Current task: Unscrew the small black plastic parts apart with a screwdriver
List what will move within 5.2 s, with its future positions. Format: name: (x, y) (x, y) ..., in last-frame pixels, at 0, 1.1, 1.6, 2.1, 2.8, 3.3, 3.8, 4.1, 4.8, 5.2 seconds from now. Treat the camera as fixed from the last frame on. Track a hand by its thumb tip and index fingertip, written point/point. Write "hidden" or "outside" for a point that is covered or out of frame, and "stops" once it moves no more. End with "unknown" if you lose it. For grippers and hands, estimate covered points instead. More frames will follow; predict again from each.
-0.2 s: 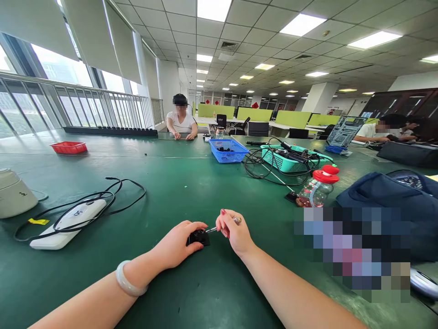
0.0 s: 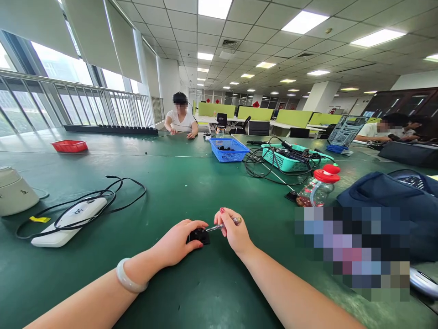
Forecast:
clear-handled screwdriver with brass cap: (223, 225) (225, 222) (226, 226) (214, 249) (219, 235) (214, 242) (210, 253) (212, 251) (205, 257) (199, 256)
left hand: (201, 243)/(207, 227) (198, 239)/(208, 227) (196, 233)/(202, 222) (199, 237)/(204, 221) (199, 237)/(206, 224) (200, 237)/(206, 226) (199, 236)/(205, 226) (199, 236)/(205, 225) (196, 237)/(204, 227) (195, 237)/(204, 227)
right hand: (221, 207)/(221, 226) (224, 204)/(226, 221) (225, 212)/(228, 225) (204, 253)/(211, 256) (213, 234)/(212, 238) (214, 245)/(212, 246) (209, 255)/(205, 259) (209, 253)/(206, 257) (201, 258)/(200, 260) (188, 283)/(196, 256)

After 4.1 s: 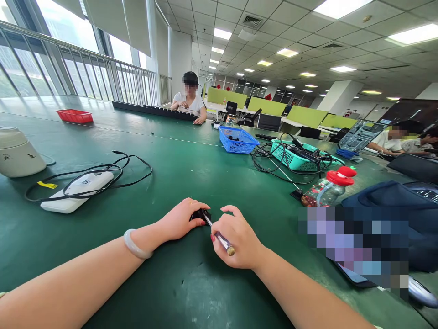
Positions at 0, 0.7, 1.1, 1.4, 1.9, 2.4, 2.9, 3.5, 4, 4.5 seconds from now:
clear-handled screwdriver with brass cap: (219, 235) (210, 240) (206, 238) (214, 230) (208, 231) (205, 234) (218, 222) (221, 219) (207, 239) (217, 239)
right hand: (216, 237)/(214, 240) (206, 240)/(205, 242) (195, 261)/(202, 238) (209, 237)/(207, 230) (206, 245)/(191, 245) (203, 252)/(190, 256) (216, 226)/(211, 220) (219, 221)/(217, 219) (207, 245)/(196, 251) (214, 245)/(209, 247)

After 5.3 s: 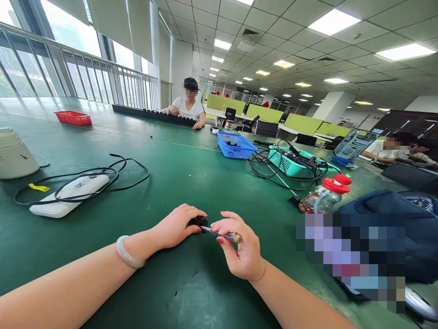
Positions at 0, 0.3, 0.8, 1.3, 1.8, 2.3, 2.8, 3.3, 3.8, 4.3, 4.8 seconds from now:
clear-handled screwdriver with brass cap: (220, 233) (220, 233) (211, 241) (202, 248) (206, 242) (226, 228) (227, 228) (223, 229) (206, 250) (209, 247) (214, 235)
right hand: (221, 235)/(219, 236) (220, 236)/(218, 237) (210, 246)/(207, 251) (205, 254)/(197, 258) (204, 248)/(199, 252) (227, 233)/(224, 228) (228, 229)/(227, 224) (223, 231)/(222, 228) (205, 258)/(200, 263) (210, 252)/(204, 257) (218, 243)/(208, 248)

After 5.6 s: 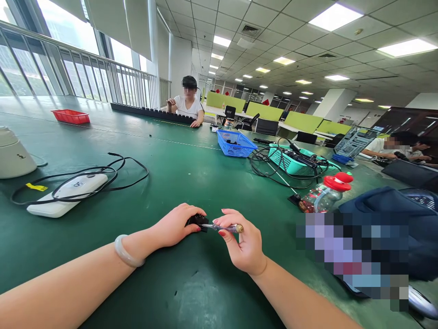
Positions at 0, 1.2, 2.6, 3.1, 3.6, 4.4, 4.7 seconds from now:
clear-handled screwdriver with brass cap: (222, 228) (203, 246) (222, 225) (220, 226) (221, 224) (219, 225) (207, 245)
right hand: (222, 228)/(221, 228) (204, 255)/(198, 256) (223, 226)/(224, 224) (220, 228)/(221, 228) (222, 225)/(223, 224) (220, 225)/(220, 226) (206, 250)/(200, 254)

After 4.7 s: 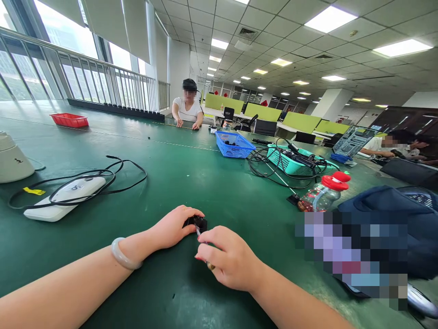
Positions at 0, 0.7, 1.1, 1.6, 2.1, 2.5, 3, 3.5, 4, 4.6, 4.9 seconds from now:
clear-handled screwdriver with brass cap: (204, 247) (205, 245) (204, 245) (204, 245) (219, 238) (221, 233) (219, 231) (204, 251) stops
right hand: (203, 252)/(197, 256) (206, 252)/(197, 254) (205, 252)/(197, 256) (207, 250)/(199, 255) (216, 241)/(214, 242) (221, 234)/(221, 233) (219, 234)/(218, 234) (202, 260)/(197, 264) (206, 260)/(195, 265) (208, 264)/(194, 268) (209, 262)/(195, 266)

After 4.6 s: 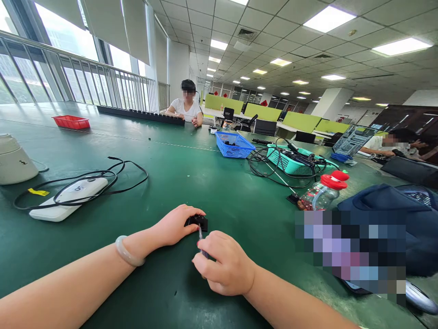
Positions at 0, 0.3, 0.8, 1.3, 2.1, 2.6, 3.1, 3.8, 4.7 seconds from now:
clear-handled screwdriver with brass cap: (203, 249) (204, 248) (221, 237) (222, 234) (220, 239) (202, 257) (218, 238) (228, 218) (234, 211)
small black plastic part: (197, 222) (197, 222) (199, 225) (200, 226) (199, 225) (199, 225) (202, 235) (202, 234) (198, 225)
left hand: (196, 225)/(204, 216) (196, 225)/(204, 214) (200, 231)/(207, 218) (201, 231)/(206, 220) (200, 231)/(206, 220) (198, 230)/(207, 220) (205, 241)/(211, 231) (203, 240)/(212, 228) (197, 227)/(207, 219)
right hand: (209, 262)/(195, 265) (210, 260)/(196, 264) (220, 242)/(218, 240) (220, 235)/(221, 233) (219, 244)/(217, 243) (198, 272)/(194, 280) (218, 247)/(211, 251) (226, 222)/(229, 216) (232, 211)/(243, 207)

